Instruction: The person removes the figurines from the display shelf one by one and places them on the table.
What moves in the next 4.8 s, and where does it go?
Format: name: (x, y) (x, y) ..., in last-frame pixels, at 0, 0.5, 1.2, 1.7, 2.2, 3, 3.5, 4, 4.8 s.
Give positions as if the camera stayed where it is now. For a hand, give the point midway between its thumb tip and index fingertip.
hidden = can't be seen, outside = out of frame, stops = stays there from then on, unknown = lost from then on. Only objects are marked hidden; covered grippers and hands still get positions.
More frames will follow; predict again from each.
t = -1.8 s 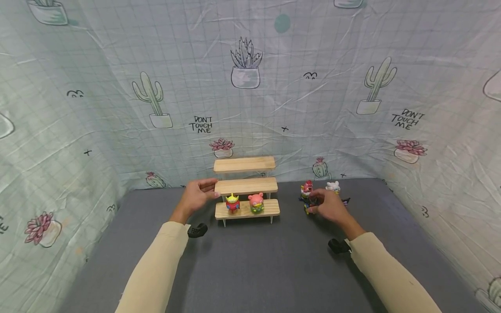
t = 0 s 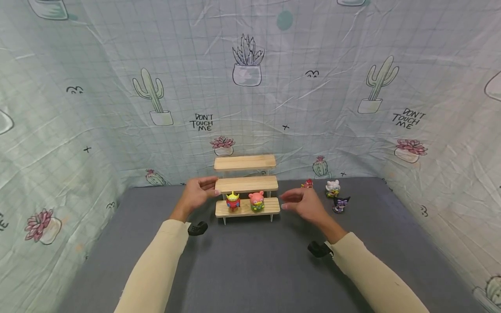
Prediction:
pink and green bear figurine: (257, 201) (257, 201) (256, 200) (260, 200) (267, 203) (281, 204) (287, 204) (294, 204) (307, 205)
right hand: (280, 202) (267, 203) (254, 199) (257, 199) (265, 200) (279, 201) (286, 202) (293, 202) (306, 203)

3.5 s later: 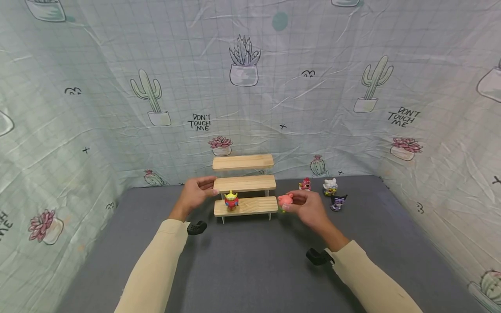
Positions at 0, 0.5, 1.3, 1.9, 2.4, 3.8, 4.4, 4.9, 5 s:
pink and green bear figurine: (285, 203) (292, 202) (305, 204) (314, 205) (321, 207) (335, 212) (339, 214) (342, 216) (343, 217)
right hand: (284, 201) (290, 201) (304, 202) (313, 203) (320, 206) (335, 212) (339, 214) (342, 216) (343, 217)

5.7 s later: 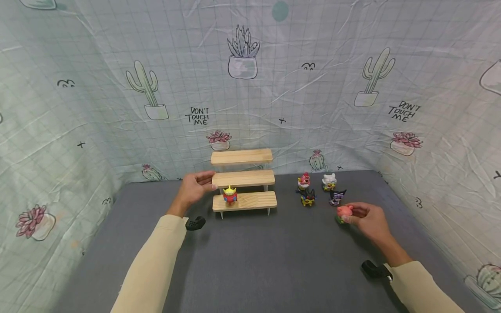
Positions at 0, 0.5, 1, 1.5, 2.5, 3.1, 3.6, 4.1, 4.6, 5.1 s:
right hand: (343, 213) (344, 213) (345, 215) (344, 212) (344, 193) (312, 194) (287, 196) (267, 196) (246, 195) (234, 195)

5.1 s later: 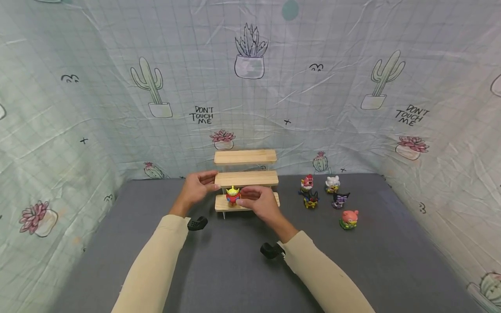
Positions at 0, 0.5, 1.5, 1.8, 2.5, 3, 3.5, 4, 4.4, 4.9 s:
green alien figurine in red: (233, 196) (233, 195) (235, 196) (239, 197) (250, 196) (256, 197) (264, 198) (274, 200) (283, 200) (292, 202)
right hand: (238, 195) (231, 194) (232, 195) (237, 196) (249, 196) (256, 197) (263, 199) (274, 200) (282, 201) (291, 202)

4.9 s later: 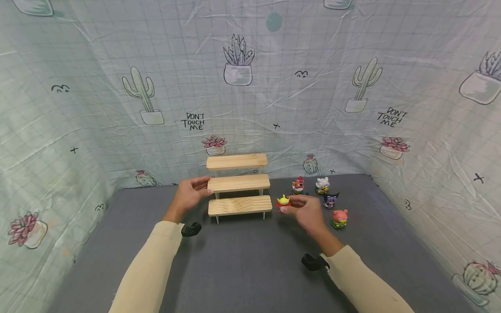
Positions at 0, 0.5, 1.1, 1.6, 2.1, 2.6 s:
green alien figurine in red: (283, 203) (291, 206) (298, 208) (303, 210) (305, 212) (307, 214)
right hand: (283, 204) (291, 206) (298, 209) (303, 211) (305, 213) (306, 214)

